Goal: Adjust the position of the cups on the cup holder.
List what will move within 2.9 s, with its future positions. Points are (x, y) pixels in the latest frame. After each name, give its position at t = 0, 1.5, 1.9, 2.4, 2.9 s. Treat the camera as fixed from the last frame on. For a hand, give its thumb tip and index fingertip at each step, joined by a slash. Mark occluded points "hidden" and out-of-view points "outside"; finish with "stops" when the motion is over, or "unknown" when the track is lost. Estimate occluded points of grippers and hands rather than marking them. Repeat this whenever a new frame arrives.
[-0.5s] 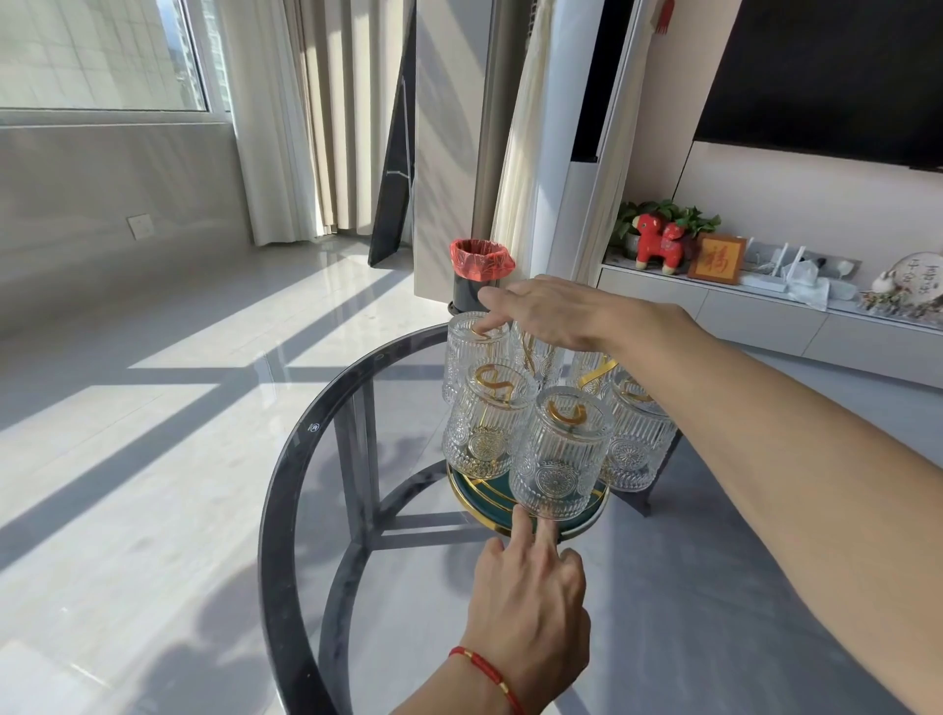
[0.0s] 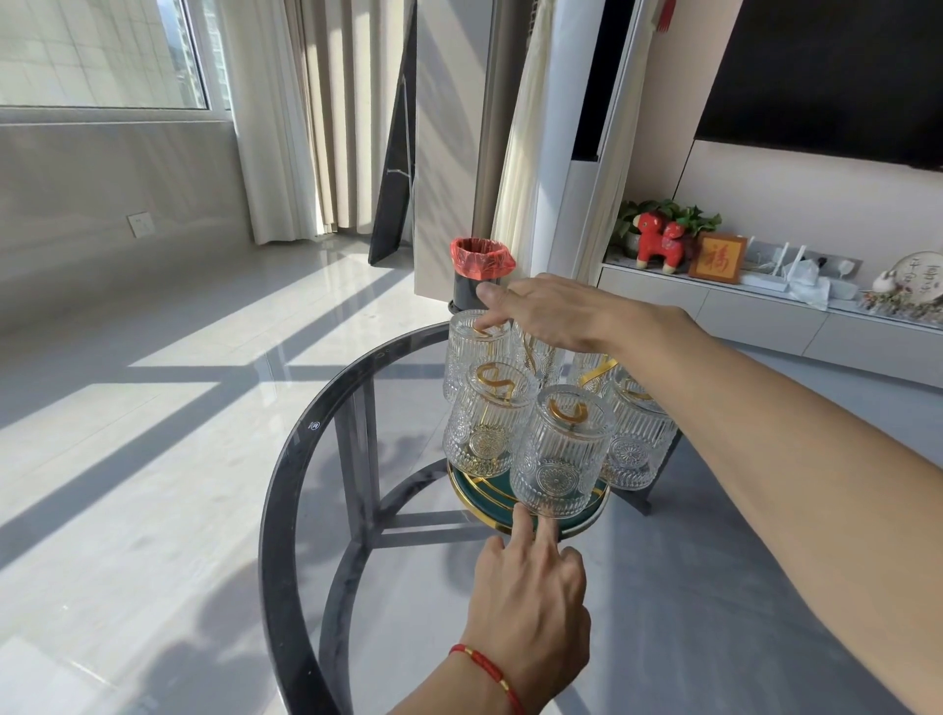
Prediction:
left hand: (565, 601)/(551, 596) (576, 597)/(558, 588) (573, 597)/(558, 589) (569, 596)/(554, 585) (585, 599)/(560, 591)
right hand: (478, 281)/(478, 326) (476, 445)/(466, 377) (479, 445)/(466, 375) (486, 443)/(467, 374) (615, 447)/(599, 402)

